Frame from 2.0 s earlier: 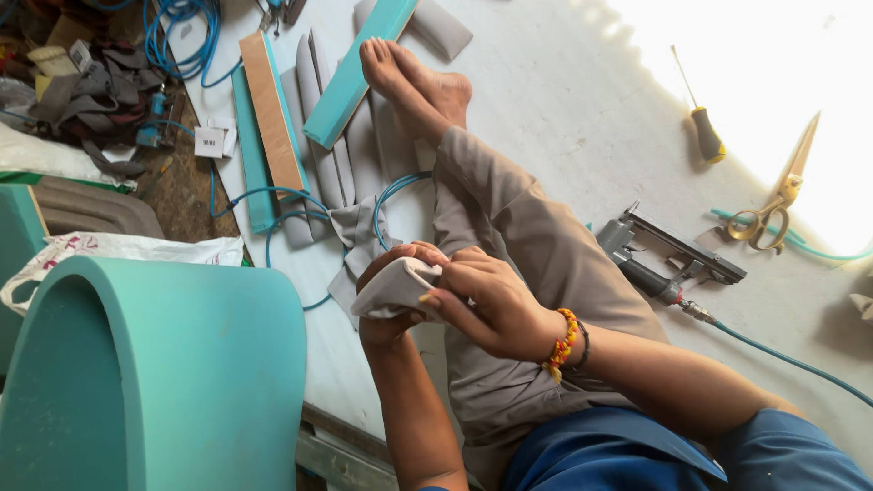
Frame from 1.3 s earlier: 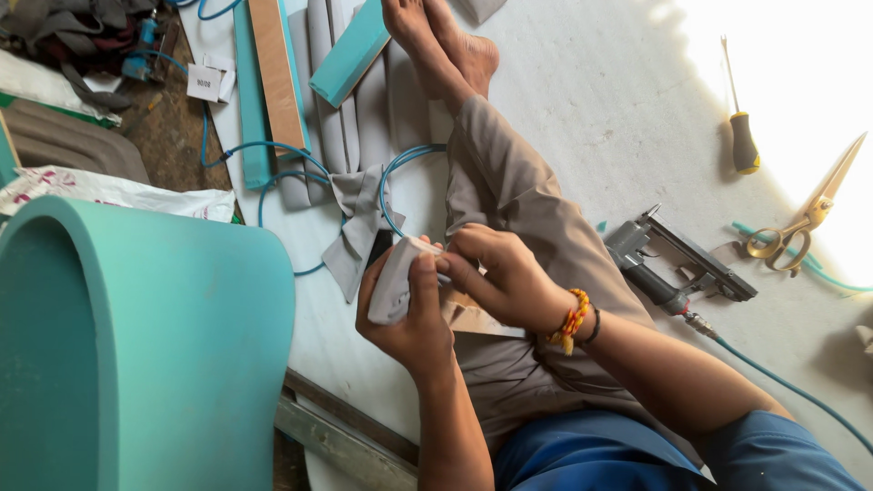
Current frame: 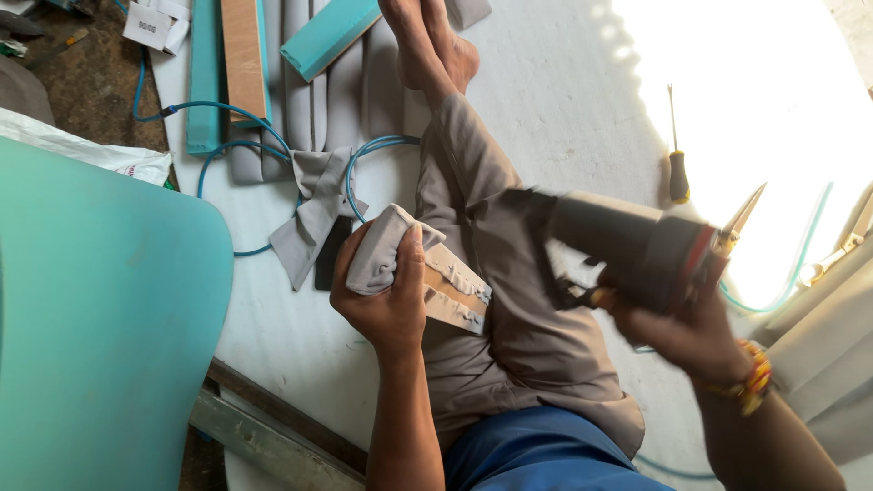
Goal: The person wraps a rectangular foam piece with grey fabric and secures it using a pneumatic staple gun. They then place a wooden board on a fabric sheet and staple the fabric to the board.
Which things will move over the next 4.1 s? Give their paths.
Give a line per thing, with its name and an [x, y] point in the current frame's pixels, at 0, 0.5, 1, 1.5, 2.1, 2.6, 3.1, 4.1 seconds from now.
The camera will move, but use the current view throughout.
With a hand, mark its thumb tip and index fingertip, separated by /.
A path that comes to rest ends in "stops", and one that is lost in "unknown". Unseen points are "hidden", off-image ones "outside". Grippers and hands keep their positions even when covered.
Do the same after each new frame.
grey fabric-wrapped padded board: [426, 273] [421, 278] [425, 271] [421, 262] [420, 259] [451, 264] [618, 304] [524, 235]
grey and red pneumatic staple gun: [621, 250] [520, 283] [552, 277] [523, 302] [531, 304] [641, 233] [705, 338] [661, 317]
left hand: [413, 232]/[387, 222] [416, 248]/[391, 224] [421, 244]/[385, 218] [439, 241]/[392, 211] [439, 244]/[396, 210] [463, 299]/[409, 205] [673, 363]/[622, 237] [553, 282]/[529, 220]
right hand: [621, 312]/[616, 260] [529, 344]/[529, 318] [551, 341]/[555, 301] [539, 364]/[545, 341] [546, 367]/[543, 341] [633, 280]/[655, 252] [646, 303]/[662, 291] [539, 260]/[555, 139]

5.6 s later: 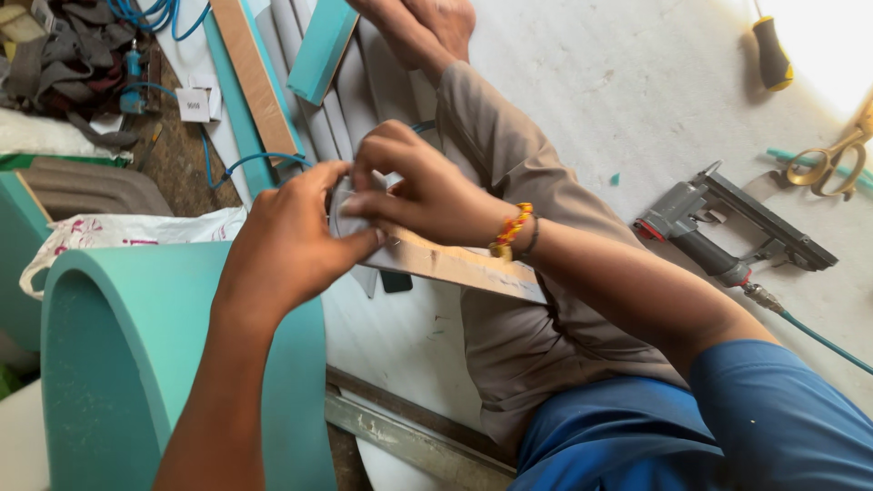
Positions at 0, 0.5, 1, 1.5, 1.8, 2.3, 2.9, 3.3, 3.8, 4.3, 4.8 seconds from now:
grey fabric-wrapped padded board: [434, 256] [406, 257] [396, 262] [372, 270] [377, 289] [390, 295] [435, 222] [449, 141] [456, 133] [469, 163] [467, 161]
grey and red pneumatic staple gun: [723, 229] [706, 216] [704, 173] [458, 316] [409, 310] [487, 263] [671, 174] [676, 183] stops
left hand: [379, 241]/[353, 178] [359, 243]/[323, 199] [352, 252]/[313, 200] [352, 265]/[318, 203] [356, 269]/[322, 206] [349, 257]/[320, 215] [496, 274]/[468, 220] [490, 140]/[435, 135] [484, 106]/[428, 121] [491, 123]/[436, 112] [489, 125]/[437, 124]
right hand: [362, 209]/[374, 183] [665, 240]/[708, 222] [696, 218]/[730, 182] [502, 292]/[451, 283] [456, 289]/[403, 286] [525, 260]/[493, 239] [640, 201]/[649, 186] [588, 290]/[583, 266] outside [498, 262]/[489, 220] [513, 297]/[511, 260]

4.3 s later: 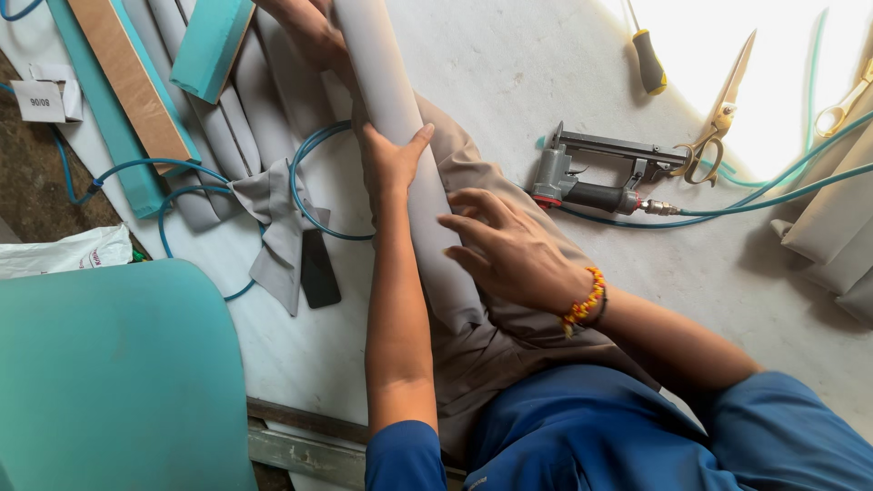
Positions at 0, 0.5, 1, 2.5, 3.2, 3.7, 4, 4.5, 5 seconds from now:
grey fabric-wrapped padded board: [412, 164] [409, 163] [351, 156] [316, 398] [378, 343] [334, 259] [477, 235] [309, 271] [351, 287]
left hand: [430, 122]/[373, 112] [428, 124]/[376, 125] [383, 163]/[348, 154] [152, 404]/[228, 207] [241, 326]/[314, 205] [156, 237]/[193, 154] [287, 196]/[324, 165] [352, 257]/[387, 244] [273, 344]/[294, 242]
right hand: [447, 267]/[434, 225] [466, 297]/[461, 260] [460, 304]/[466, 236] outside/[197, 422] [335, 462]/[255, 394] [546, 326]/[508, 258] [565, 359]/[523, 255] [336, 274]/[299, 189] [356, 280]/[339, 241]

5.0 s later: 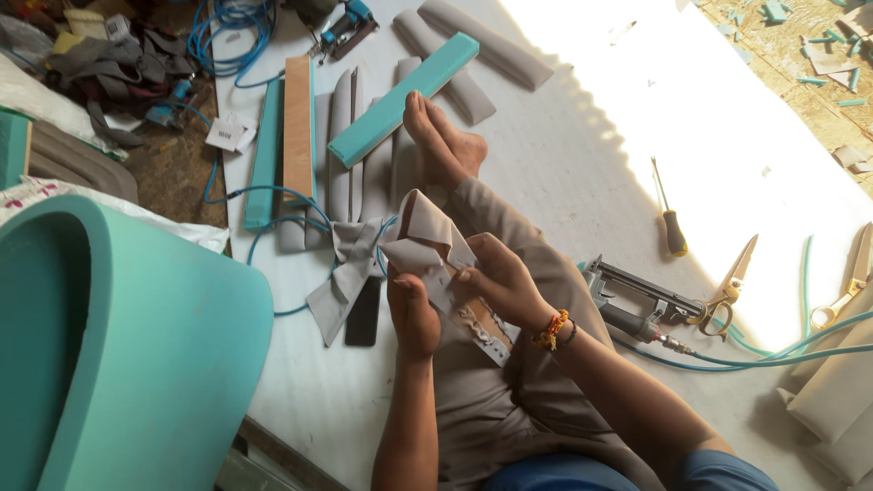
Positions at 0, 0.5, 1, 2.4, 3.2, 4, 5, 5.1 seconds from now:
grey fabric-wrapped padded board: [450, 276] [430, 279] [421, 265] [441, 278] [424, 277] [423, 281] [423, 307] [422, 306]
grey and red pneumatic staple gun: [634, 303] [634, 303] [634, 303] [634, 303] [634, 303] [634, 303] [623, 282] [626, 283]
left hand: [399, 279]/[423, 240] [389, 284]/[420, 239] [424, 279]/[402, 236] [431, 283]/[401, 238] [426, 306]/[401, 232] [421, 323]/[383, 249] [406, 311]/[377, 283] [408, 309]/[376, 282]
right hand: [457, 271]/[454, 248] [455, 275]/[463, 249] [432, 248]/[436, 248] [458, 272]/[445, 290] [434, 293]/[430, 320] [429, 302]/[437, 328] [590, 308]/[611, 291] [593, 308]/[613, 290]

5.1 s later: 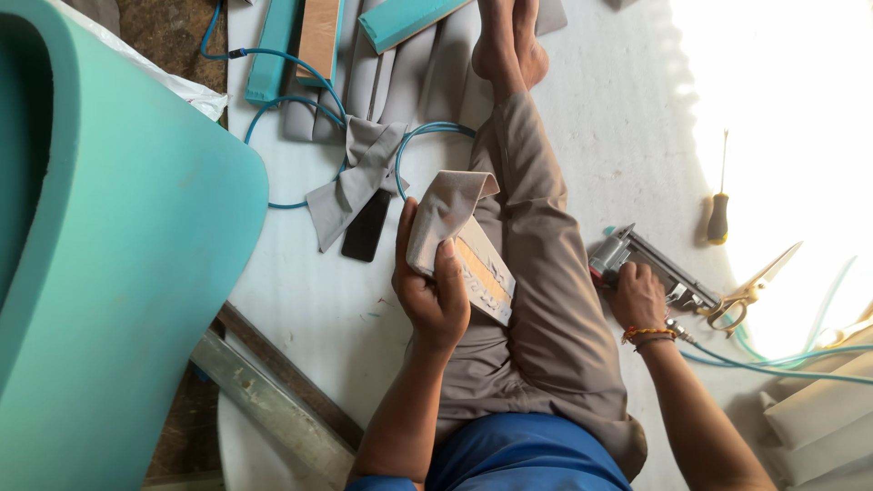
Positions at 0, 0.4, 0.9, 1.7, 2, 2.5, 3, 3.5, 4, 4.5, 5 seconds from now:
grey fabric-wrapped padded board: [461, 250] [466, 245] [465, 254] [466, 244] [471, 259] [529, 370] [607, 392] [617, 412] [620, 416] [605, 410] [593, 410]
grey and red pneumatic staple gun: [644, 273] [621, 262] [587, 274] [549, 282] [612, 247] [644, 310] [657, 320] stops
left hand: [444, 249]/[413, 208] [458, 235]/[422, 197] [453, 240]/[418, 198] [455, 236]/[418, 196] [454, 242]/[419, 202] [549, 393]/[507, 318] [581, 378]/[607, 340] [603, 375]/[629, 365] [625, 390]/[626, 386] [623, 385]/[635, 376] [622, 395]/[615, 388]
right hand: [600, 288]/[625, 276] [609, 277]/[635, 267] [601, 321]/[591, 256] [560, 335]/[555, 306] [614, 295]/[613, 259] [615, 319]/[640, 313] [660, 331]/[687, 299] [659, 413]/[662, 371] [631, 450]/[677, 401] [647, 422]/[660, 394] [607, 452]/[628, 392]

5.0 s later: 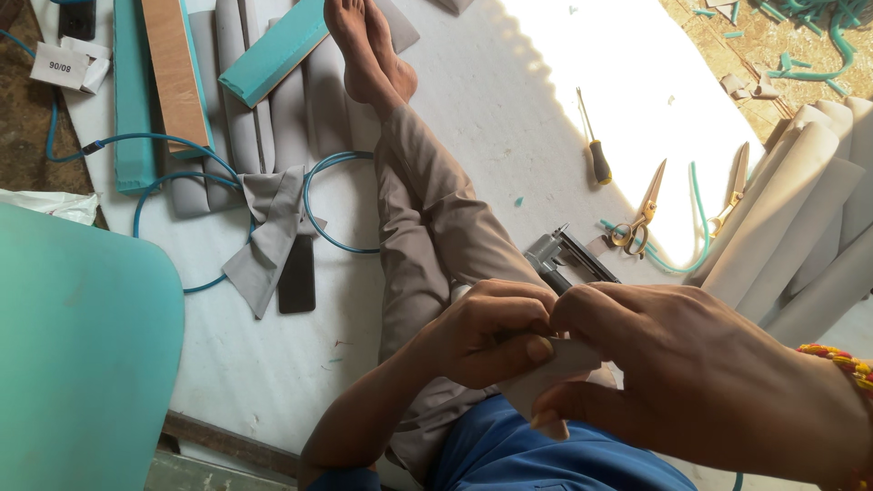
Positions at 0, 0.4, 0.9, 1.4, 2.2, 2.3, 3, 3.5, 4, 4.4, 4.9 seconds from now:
grey fabric-wrapped padded board: [532, 375] [526, 379] [495, 393] [510, 365] [410, 259] [406, 258] [396, 260] [386, 256] [397, 252] [400, 256] [393, 257]
grey and red pneumatic staple gun: [566, 262] [566, 262] [566, 262] [566, 262] [566, 262] [566, 262] [566, 262] [566, 262] [577, 266] [568, 278] [517, 235]
left hand: [545, 353]/[543, 346] [534, 360]/[529, 359] [472, 417]/[478, 424] [527, 450]/[483, 306] [392, 294]/[353, 226] [379, 300]/[352, 230] [380, 281]/[326, 233] [344, 234]/[330, 230] [360, 225]/[335, 219] [371, 225]/[343, 217] [381, 228]/[348, 214]
right hand: [556, 407]/[556, 344] [551, 378]/[565, 393] [537, 396]/[563, 401] [511, 348]/[517, 344] [399, 253]/[403, 250] [401, 261]/[408, 258] [371, 256]/[377, 259] [370, 236]/[373, 236] [554, 281]/[572, 279] [560, 301]/[568, 286] [538, 256]/[520, 206]

